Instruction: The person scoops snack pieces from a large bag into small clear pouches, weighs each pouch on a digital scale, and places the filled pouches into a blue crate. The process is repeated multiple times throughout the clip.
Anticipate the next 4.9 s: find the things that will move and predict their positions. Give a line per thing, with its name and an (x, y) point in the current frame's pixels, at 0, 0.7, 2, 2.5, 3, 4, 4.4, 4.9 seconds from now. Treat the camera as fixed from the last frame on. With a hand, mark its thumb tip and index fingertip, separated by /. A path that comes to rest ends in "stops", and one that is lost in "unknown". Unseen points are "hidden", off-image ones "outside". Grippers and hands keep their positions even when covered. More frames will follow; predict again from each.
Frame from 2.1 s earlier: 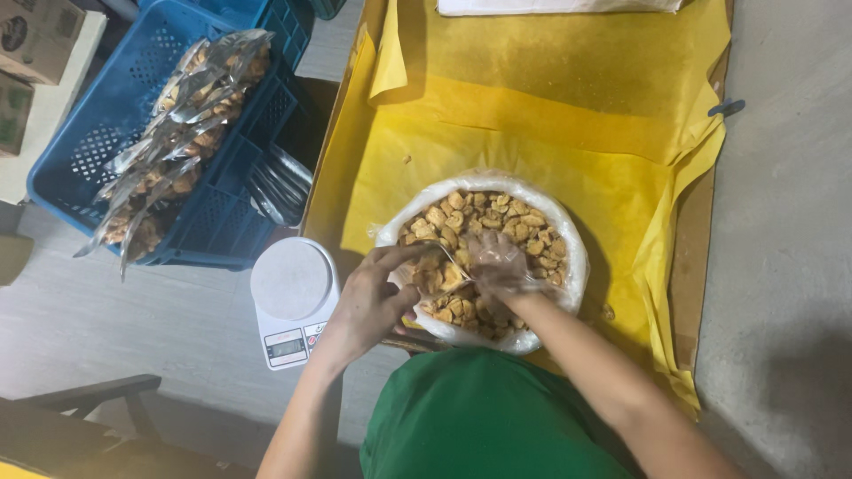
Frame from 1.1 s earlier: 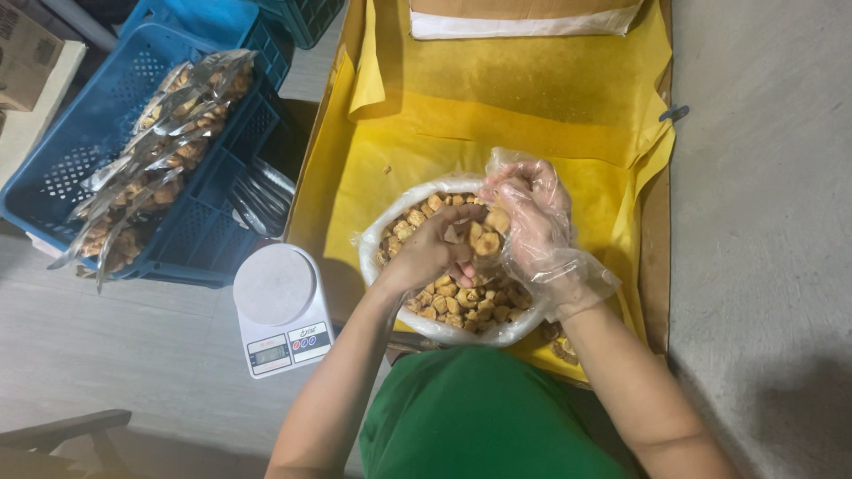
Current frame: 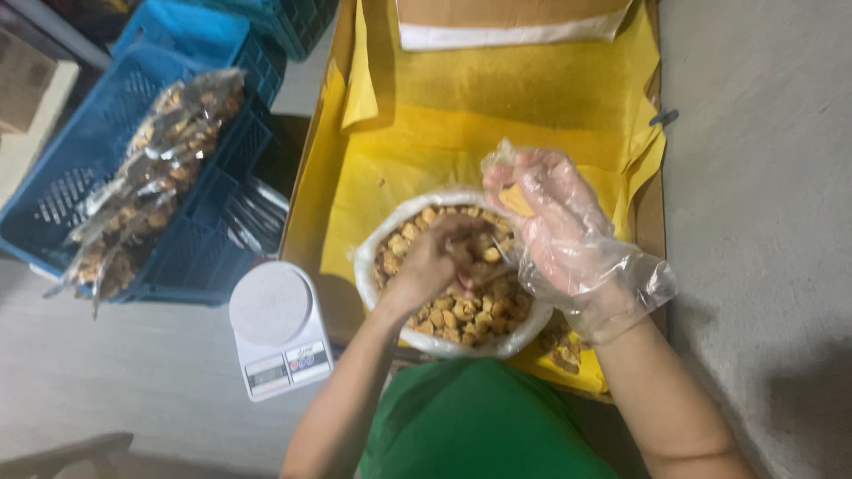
clear and silver snack pouch: (483, 255) (435, 267) (188, 313) (212, 303) (247, 217) (401, 321) (417, 325) (418, 323)
left hand: (466, 257)/(484, 218) (407, 268)/(433, 231) (137, 315)/(91, 303) (204, 342)/(162, 285) (192, 208)/(184, 214) (357, 281)/(355, 265) (376, 265)/(378, 255) (370, 261)/(379, 225)
right hand: (526, 178)/(522, 163) (519, 204)/(513, 180) (438, 240)/(440, 229) (432, 245)/(436, 232) (435, 244)/(425, 227) (400, 257)/(376, 231) (425, 273)/(412, 236) (421, 268)/(404, 229)

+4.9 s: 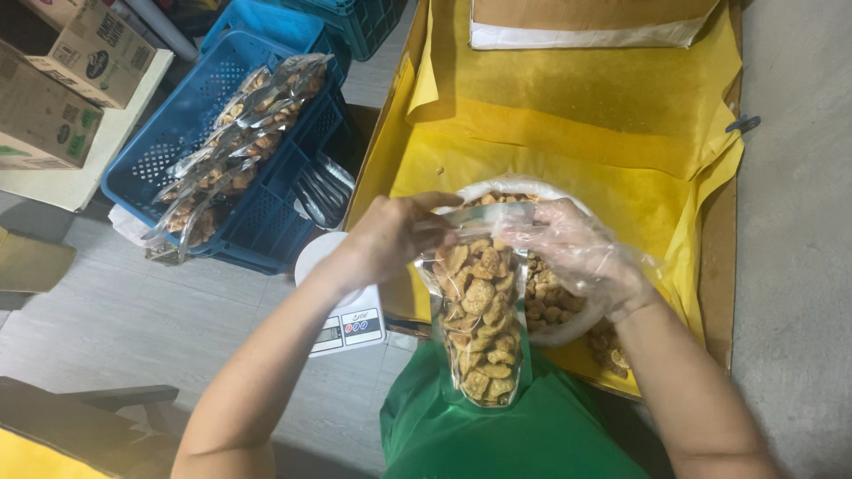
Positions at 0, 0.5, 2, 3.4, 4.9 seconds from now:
clear and silver snack pouch: (479, 306) (478, 315) (101, 163) (143, 185) (143, 185)
clear and silver snack pouch: hidden hidden hidden (326, 215) (506, 197)
left hand: (449, 236)/(460, 202) (492, 242)/(489, 230) (76, 183)/(62, 142) (315, 210)/(316, 216) (524, 243)/(530, 234)
right hand: (501, 245)/(483, 209) (554, 211)/(508, 190) (96, 136)/(83, 128) (367, 199)/(362, 187) (530, 239)/(530, 246)

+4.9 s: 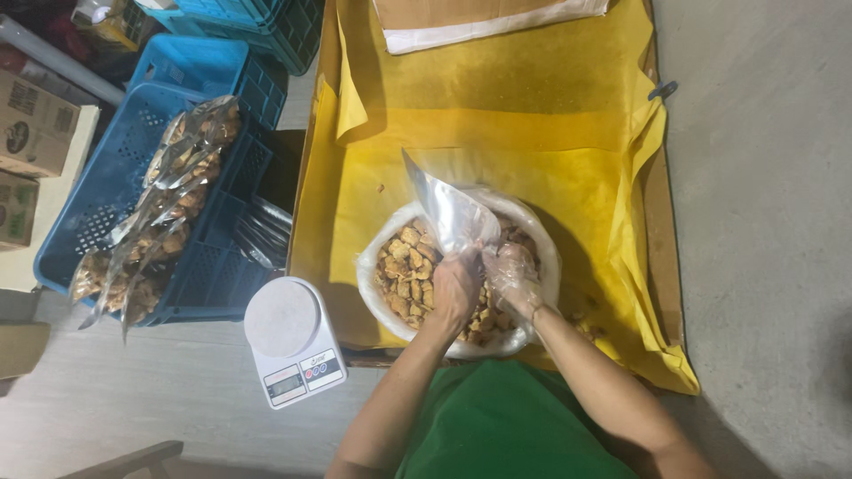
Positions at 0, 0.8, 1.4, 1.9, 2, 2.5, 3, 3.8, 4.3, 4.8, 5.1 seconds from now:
clear and silver snack pouch: (450, 210) (437, 214) (456, 235) (461, 241) (458, 244) (460, 247) (466, 250) (404, 171) (310, 217) (305, 228) (312, 249)
left hand: (474, 256)/(479, 245) (440, 260)/(416, 206) (378, 226)/(380, 219) (384, 238)/(392, 221) (393, 241)/(396, 218) (417, 241)/(399, 226) (387, 232)/(397, 243) (365, 194)/(397, 162) (283, 243)/(291, 193) (277, 252)/(287, 202) (286, 272)/(297, 220)
right hand: (483, 247)/(486, 253) (456, 227)/(458, 216) (514, 245)/(525, 225) (511, 249)/(513, 234) (513, 249)/(505, 234) (501, 264)/(500, 246) (540, 250)/(522, 235) (430, 194)/(427, 162) (389, 275)/(386, 233) (426, 283)/(413, 253) (425, 286)/(416, 253)

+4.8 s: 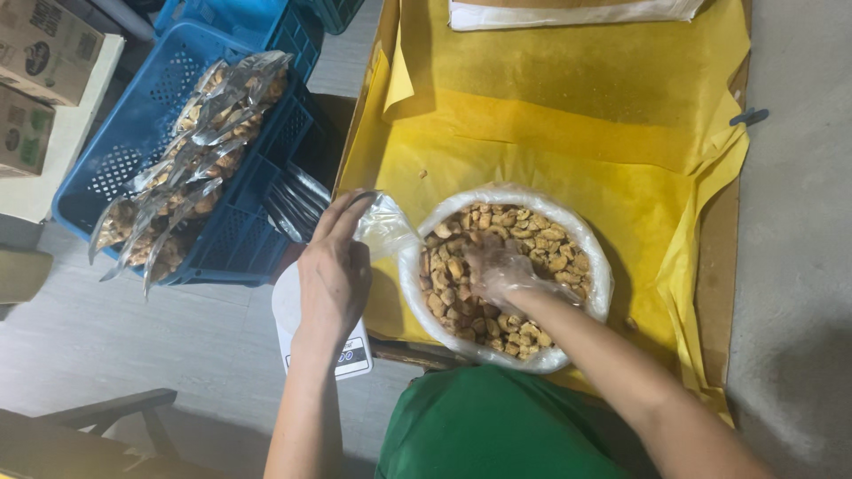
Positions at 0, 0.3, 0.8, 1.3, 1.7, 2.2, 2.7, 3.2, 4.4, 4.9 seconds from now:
clear and silver snack pouch: (385, 226) (390, 251) (479, 266) (550, 266) (541, 269) (537, 263) (528, 267) (447, 261) (423, 273) (489, 303)
handful of golden snack pieces: hidden hidden (551, 261) (594, 251) (586, 247) (546, 259) hidden hidden hidden hidden
left hand: (351, 248)/(370, 196) (359, 271)/(380, 217) (451, 286)/(470, 235) (549, 304)/(532, 237) (545, 301)/(537, 237) (538, 297)/(528, 240) (529, 288)/(528, 234) (433, 283)/(441, 231) (407, 297)/(409, 240) (483, 320)/(494, 251)
right hand: (474, 288)/(462, 253) (474, 292)/(467, 255) (540, 258)/(538, 226) (614, 237)/(624, 211) (611, 243)/(620, 221) (618, 232)/(608, 214) (533, 267)/(535, 248) (499, 346)/(487, 282) (501, 328)/(473, 277) (542, 281)/(537, 254)

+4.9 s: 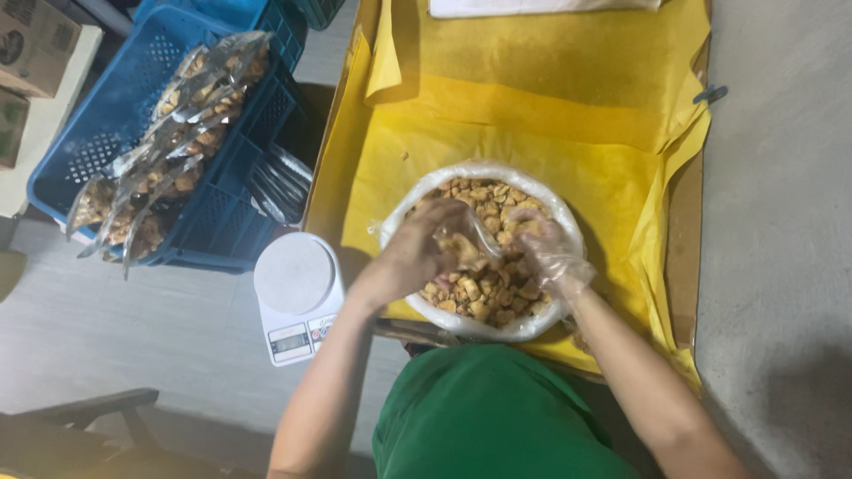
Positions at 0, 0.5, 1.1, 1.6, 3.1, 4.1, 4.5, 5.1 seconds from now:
clear and silver snack pouch: (466, 242) (508, 215) (468, 218) (441, 214) (501, 226) (504, 204) (500, 205) (467, 212)
handful of golden snack pieces: (524, 232) (537, 180) hidden hidden hidden hidden hidden hidden
handful of golden snack pieces: hidden hidden hidden hidden (565, 173) (515, 191) hidden hidden
left hand: (460, 258)/(470, 193) (508, 242)/(502, 185) (470, 225)/(481, 206) (417, 230)/(433, 186) (490, 242)/(499, 192) (493, 213)/(504, 168) (473, 220)/(488, 177) (445, 224)/(460, 174)
right hand: (518, 237)/(513, 213) (547, 145)/(562, 125) (541, 240)/(540, 216) (490, 286)/(481, 243) (576, 163)/(574, 138) (546, 141)/(566, 115) (608, 157)/(629, 144) (539, 233)/(536, 225)

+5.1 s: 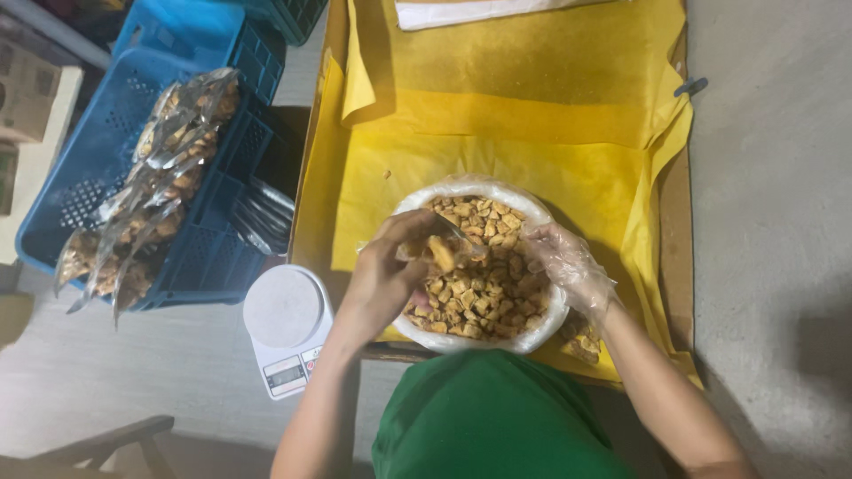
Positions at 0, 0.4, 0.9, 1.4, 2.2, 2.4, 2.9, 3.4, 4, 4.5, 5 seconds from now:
clear and silver snack pouch: (446, 250) (420, 247) (445, 257) (457, 261) (462, 260) (449, 262) (421, 254) (470, 253) (476, 256) (361, 267) (228, 319)
left hand: (424, 266)/(436, 211) (404, 269)/(408, 219) (429, 281)/(437, 227) (429, 277)/(447, 226) (433, 267)/(456, 222) (423, 268)/(443, 223) (400, 265)/(416, 223) (454, 269)/(473, 223) (445, 263)/(469, 223) (326, 283)/(342, 239) (179, 331)/(174, 294)
right hand: (530, 250)/(527, 242) (474, 232)/(471, 214) (522, 247)/(525, 226) (547, 236)/(537, 227) (546, 240)/(544, 220) (535, 258)/(532, 242) (480, 251)/(449, 235) (551, 261)/(527, 240) (572, 233)/(549, 191) (499, 242)/(494, 225) (393, 270)/(390, 256)

